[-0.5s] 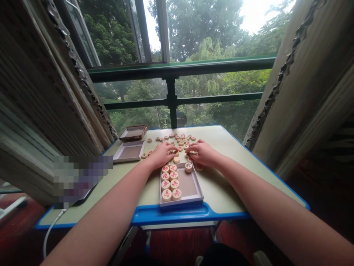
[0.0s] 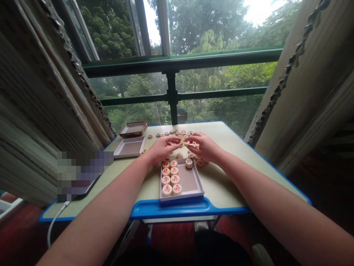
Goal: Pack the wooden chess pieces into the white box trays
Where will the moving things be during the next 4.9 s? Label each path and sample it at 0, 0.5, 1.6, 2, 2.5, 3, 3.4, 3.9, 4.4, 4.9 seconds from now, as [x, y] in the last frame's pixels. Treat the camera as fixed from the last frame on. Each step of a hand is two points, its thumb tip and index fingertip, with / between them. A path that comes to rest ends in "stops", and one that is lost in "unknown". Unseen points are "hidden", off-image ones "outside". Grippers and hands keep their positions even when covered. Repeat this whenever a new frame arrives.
round wooden chess piece with dark character: [186, 143] [185, 143] [189, 176] [190, 176] [193, 154] [199, 147] [206, 141] [209, 134] [209, 132] [196, 147]
left hand: [181, 146]/[182, 140] [183, 145]/[185, 143] [178, 146]/[182, 145] [178, 147]/[182, 146] [176, 145]/[179, 145] [183, 152]/[183, 151] [193, 166]/[193, 160] [186, 146]/[185, 146] [170, 142]/[170, 142] [171, 143]/[170, 143]
right hand: [188, 146]/[184, 143] [183, 146]/[183, 145] [194, 178]/[189, 172] [193, 178]/[190, 175] [192, 159]/[189, 158] [196, 148]/[198, 146] [203, 141]/[204, 141] [205, 136]/[207, 136] [209, 128]/[207, 134] [194, 151]/[192, 148]

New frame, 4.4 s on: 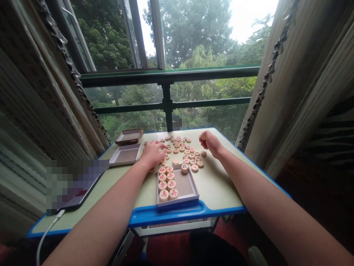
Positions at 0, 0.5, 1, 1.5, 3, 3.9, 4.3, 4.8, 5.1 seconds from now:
round wooden chess piece with dark character: [202, 138] [191, 153] [191, 148] [193, 141] [189, 174] [187, 173] [187, 171] [184, 150] [184, 150]
round wooden chess piece with dark character: hidden hidden [168, 147] [180, 151] [185, 181] [185, 178] stops
left hand: [166, 149]/[166, 149] [167, 149]/[166, 150] [174, 148]/[174, 148] [179, 151]/[179, 150] [174, 146]/[173, 149] [174, 147]/[173, 149] [174, 147]/[173, 150] [182, 151]/[180, 159] [181, 151]/[180, 156]
right hand: [202, 135]/[200, 140] [189, 157]/[187, 154] [186, 154]/[187, 151] [181, 153]/[184, 146] [189, 181]/[187, 180] [189, 178]/[188, 177] [187, 177]/[187, 176] [181, 150]/[183, 153] [181, 156]/[181, 149]

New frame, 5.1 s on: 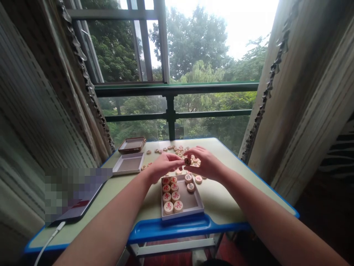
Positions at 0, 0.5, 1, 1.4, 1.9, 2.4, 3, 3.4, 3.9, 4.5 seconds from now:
round wooden chess piece with dark character: [188, 160] [193, 182] [192, 187] stops
left hand: [186, 162]/[185, 166] [190, 172]/[189, 171] [188, 173]/[188, 173] [186, 173]/[187, 173] [179, 162]/[179, 165] [173, 159]/[172, 162] [175, 165]/[175, 165] [170, 161]/[172, 160] [162, 162]/[169, 158] [163, 165]/[172, 158]
right hand: [185, 167]/[185, 160] [195, 187]/[189, 179] [195, 189]/[191, 183] [194, 190]/[189, 183] [193, 185]/[191, 182] [202, 152]/[200, 153] [198, 158]/[197, 160] [192, 162]/[190, 162] [202, 160]/[202, 162] [203, 163]/[200, 163]

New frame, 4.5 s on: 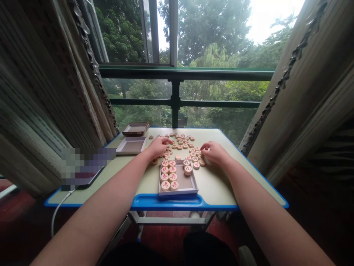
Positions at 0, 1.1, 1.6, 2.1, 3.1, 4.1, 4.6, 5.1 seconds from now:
right hand: [203, 151]/[200, 151] [196, 152]/[194, 152] [194, 154]/[192, 153] [191, 156]/[190, 154] [198, 152]/[197, 152] [197, 151]/[196, 150] [199, 151]/[197, 150] [193, 150]/[196, 150]

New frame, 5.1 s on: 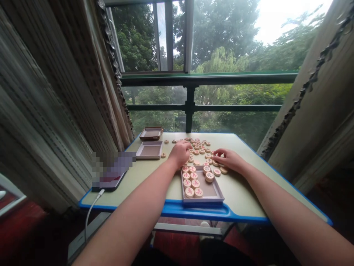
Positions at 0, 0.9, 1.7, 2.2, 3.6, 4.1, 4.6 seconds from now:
round wooden chess piece: [189, 151] [204, 152] [211, 153] [214, 153] hidden hidden hidden
left hand: [186, 150]/[193, 150] [208, 156]/[210, 151] [210, 158]/[209, 155] [208, 157]/[209, 152] [175, 146]/[177, 140] [162, 150]/[168, 154] [175, 165]/[174, 165]
right hand: [212, 157]/[214, 156] [209, 150]/[208, 149] [214, 157]/[211, 153] [215, 155]/[212, 152] [216, 152]/[213, 155] [222, 143]/[217, 143] [222, 153]/[218, 157]

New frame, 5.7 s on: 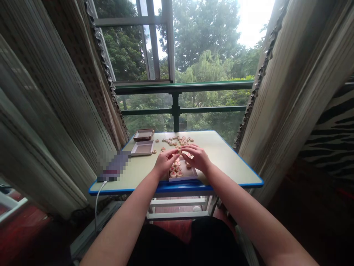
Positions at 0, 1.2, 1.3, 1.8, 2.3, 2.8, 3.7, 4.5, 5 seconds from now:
round wooden chess piece: [180, 151] [189, 173] [189, 173] [190, 173] stops
round wooden chess piece: hidden hidden hidden hidden hidden hidden hidden [198, 154] [192, 167]
left hand: [179, 155]/[179, 150] [169, 146]/[168, 149] [169, 146]/[168, 149] [170, 148]/[170, 154] [170, 148]/[168, 157] unknown
right hand: [183, 155]/[179, 153] [189, 174]/[188, 173] [189, 174]/[188, 173] [190, 172]/[190, 172] [191, 169]/[190, 171] [192, 170]/[189, 171] [193, 154]/[191, 155] [196, 153]/[195, 151] [192, 169]/[190, 166]

